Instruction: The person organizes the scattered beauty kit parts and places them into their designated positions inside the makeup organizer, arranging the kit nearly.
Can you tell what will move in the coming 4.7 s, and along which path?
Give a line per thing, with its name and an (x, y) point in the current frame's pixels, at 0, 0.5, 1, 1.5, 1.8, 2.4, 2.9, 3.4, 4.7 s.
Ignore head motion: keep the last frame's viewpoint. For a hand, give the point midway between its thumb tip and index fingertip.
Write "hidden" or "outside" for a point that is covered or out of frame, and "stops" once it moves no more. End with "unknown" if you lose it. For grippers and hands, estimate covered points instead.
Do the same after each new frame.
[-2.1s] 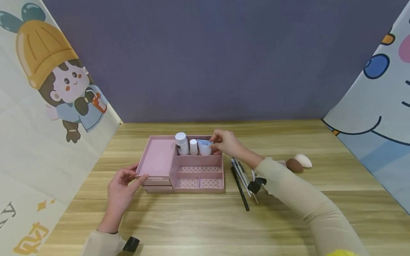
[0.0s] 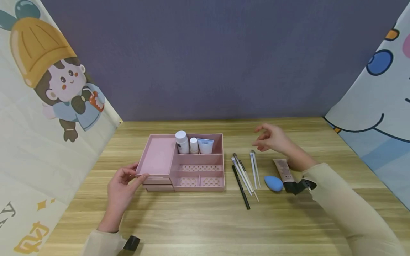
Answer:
beige BB cream tube with black cap: (284, 174) (284, 174) (284, 174) (288, 176) (287, 178) (285, 177) (281, 172) (276, 166) (264, 148)
right hand: (256, 138) (269, 146) (277, 155) (281, 162) (277, 166) (275, 166) (276, 162) (275, 156) (272, 141)

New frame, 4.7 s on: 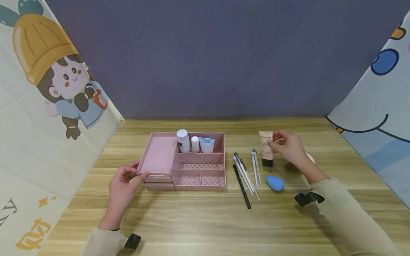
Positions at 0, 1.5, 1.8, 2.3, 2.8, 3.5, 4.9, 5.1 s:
beige BB cream tube with black cap: (267, 148) (239, 136) (231, 136) (222, 138) (220, 141) (218, 143) (218, 147) (218, 147)
right hand: (273, 140) (251, 131) (243, 131) (233, 134) (229, 137) (225, 141) (232, 143) (235, 146)

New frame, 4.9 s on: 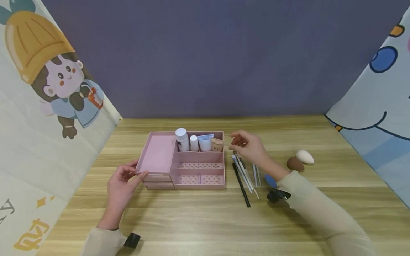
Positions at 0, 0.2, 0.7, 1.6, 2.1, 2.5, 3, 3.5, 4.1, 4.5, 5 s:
black makeup pencil: (241, 185) (241, 185) (241, 185) (241, 185) (242, 186) (243, 186) (247, 180) (254, 171) (255, 164) (245, 162) (230, 162)
right hand: (231, 142) (235, 145) (240, 161) (241, 187) (243, 189) (246, 188) (251, 183) (259, 174) (261, 166) (252, 165) (236, 164)

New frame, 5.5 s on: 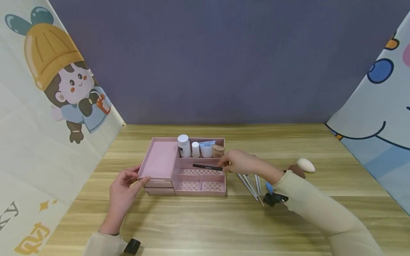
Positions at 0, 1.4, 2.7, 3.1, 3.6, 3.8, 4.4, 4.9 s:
black makeup pencil: (217, 169) (203, 172) stops
blue makeup sponge: (270, 188) (270, 188) (270, 188) (270, 188) (270, 188) (270, 188) (270, 188) (279, 190)
right hand: (222, 170) (208, 171) (232, 162) (246, 161) (260, 163) (266, 167) (276, 180) (278, 187)

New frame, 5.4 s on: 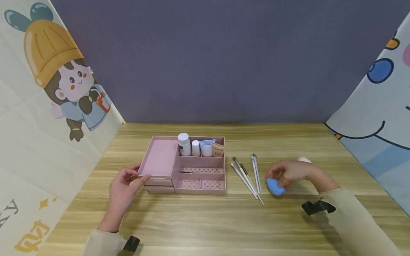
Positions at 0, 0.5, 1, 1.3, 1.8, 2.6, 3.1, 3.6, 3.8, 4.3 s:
blue makeup sponge: (275, 186) (259, 173) (243, 169) (232, 168) (217, 168) (187, 180) (183, 181) stops
right hand: (275, 185) (259, 170) (245, 166) (235, 166) (220, 167) (189, 180) (186, 180) (186, 180) (191, 175) (214, 167)

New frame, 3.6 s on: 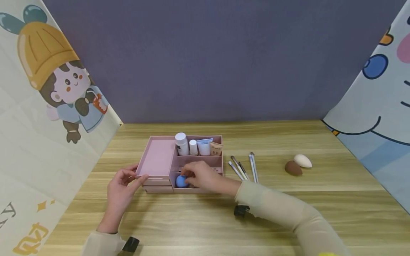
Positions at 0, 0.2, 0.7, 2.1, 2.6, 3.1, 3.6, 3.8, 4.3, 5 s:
brown makeup sponge: (293, 168) (293, 168) (293, 168) (293, 168) (293, 168) (292, 167) (290, 168) (287, 167) (273, 162) (250, 166)
right hand: (184, 179) (189, 175) (212, 166) (283, 163) (300, 166) (299, 170) (297, 169) (293, 167) (280, 163) (256, 164)

